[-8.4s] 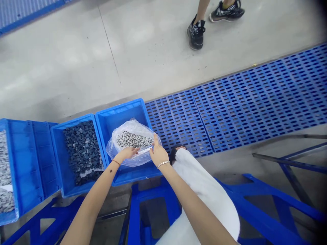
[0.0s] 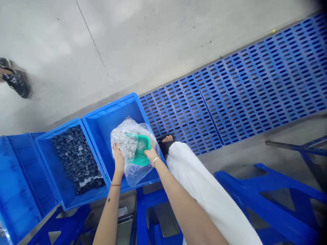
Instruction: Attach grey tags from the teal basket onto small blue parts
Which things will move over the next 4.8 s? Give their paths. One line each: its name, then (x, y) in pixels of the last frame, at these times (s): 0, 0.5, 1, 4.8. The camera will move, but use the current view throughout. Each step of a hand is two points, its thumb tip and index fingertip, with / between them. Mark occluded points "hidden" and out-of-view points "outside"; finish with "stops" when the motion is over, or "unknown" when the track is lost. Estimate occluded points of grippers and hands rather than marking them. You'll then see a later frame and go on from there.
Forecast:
teal plastic basket: (138, 150) (133, 150) (128, 150) hidden
clear plastic bag of grey tags: hidden (130, 151) (124, 146) hidden

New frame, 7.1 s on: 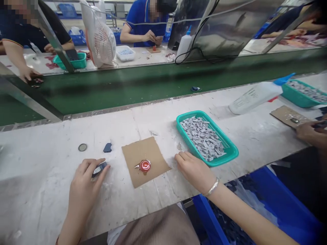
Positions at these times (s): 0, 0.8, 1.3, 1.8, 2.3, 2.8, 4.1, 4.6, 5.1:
small blue part with white tip: (100, 168) (129, 181) (126, 182) (122, 186) (124, 186) (127, 180) (153, 169) (114, 113) (97, 101)
small grey tag: hidden hidden (165, 159) (144, 165) (142, 165) (144, 165) hidden hidden hidden
left hand: (106, 167)/(105, 162) (127, 182)/(127, 176) (128, 185)/(130, 181) (127, 187)/(128, 185) (131, 186)/(130, 180) (137, 179)/(136, 173) (156, 171)/(155, 169) (117, 112)/(114, 110) (105, 94)/(102, 93)
right hand: (182, 160)/(178, 166) (173, 159)/(169, 155) (169, 159)/(167, 159) (146, 164)/(144, 166) (144, 163)/(144, 168) (143, 166)/(144, 164) (155, 160)/(150, 166) (209, 120)/(200, 120) (203, 120)/(200, 122)

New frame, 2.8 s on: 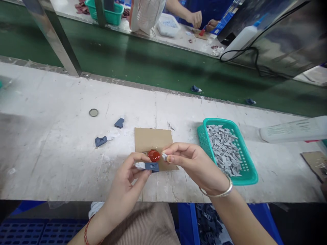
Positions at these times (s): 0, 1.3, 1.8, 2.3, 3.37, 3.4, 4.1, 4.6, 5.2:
small blue part with white tip: (149, 166) (194, 168) (143, 87) (124, 67) (104, 54) (104, 54) (104, 54) hidden hidden
small blue part with white tip: hidden hidden hidden hidden (134, 105) (132, 112) (137, 160) (144, 161) (153, 165)
small grey tag: hidden hidden hidden hidden (176, 153) (171, 155) (155, 155) (161, 155) (159, 166)
left hand: (149, 167)/(150, 161) (179, 168)/(178, 165) (147, 86)/(143, 84) (136, 61)/(132, 59) (140, 105)/(142, 101) (139, 112)/(140, 109) (142, 163)/(141, 157) (147, 164)/(148, 157) (155, 169)/(155, 163)
right hand: (165, 157)/(164, 155) (187, 156)/(176, 161) (253, 135)/(238, 131) (238, 133)/(233, 133) (180, 157)/(174, 153) (177, 157)/(170, 154) (159, 156)/(153, 158) (161, 155)/(157, 154) (161, 169)/(157, 166)

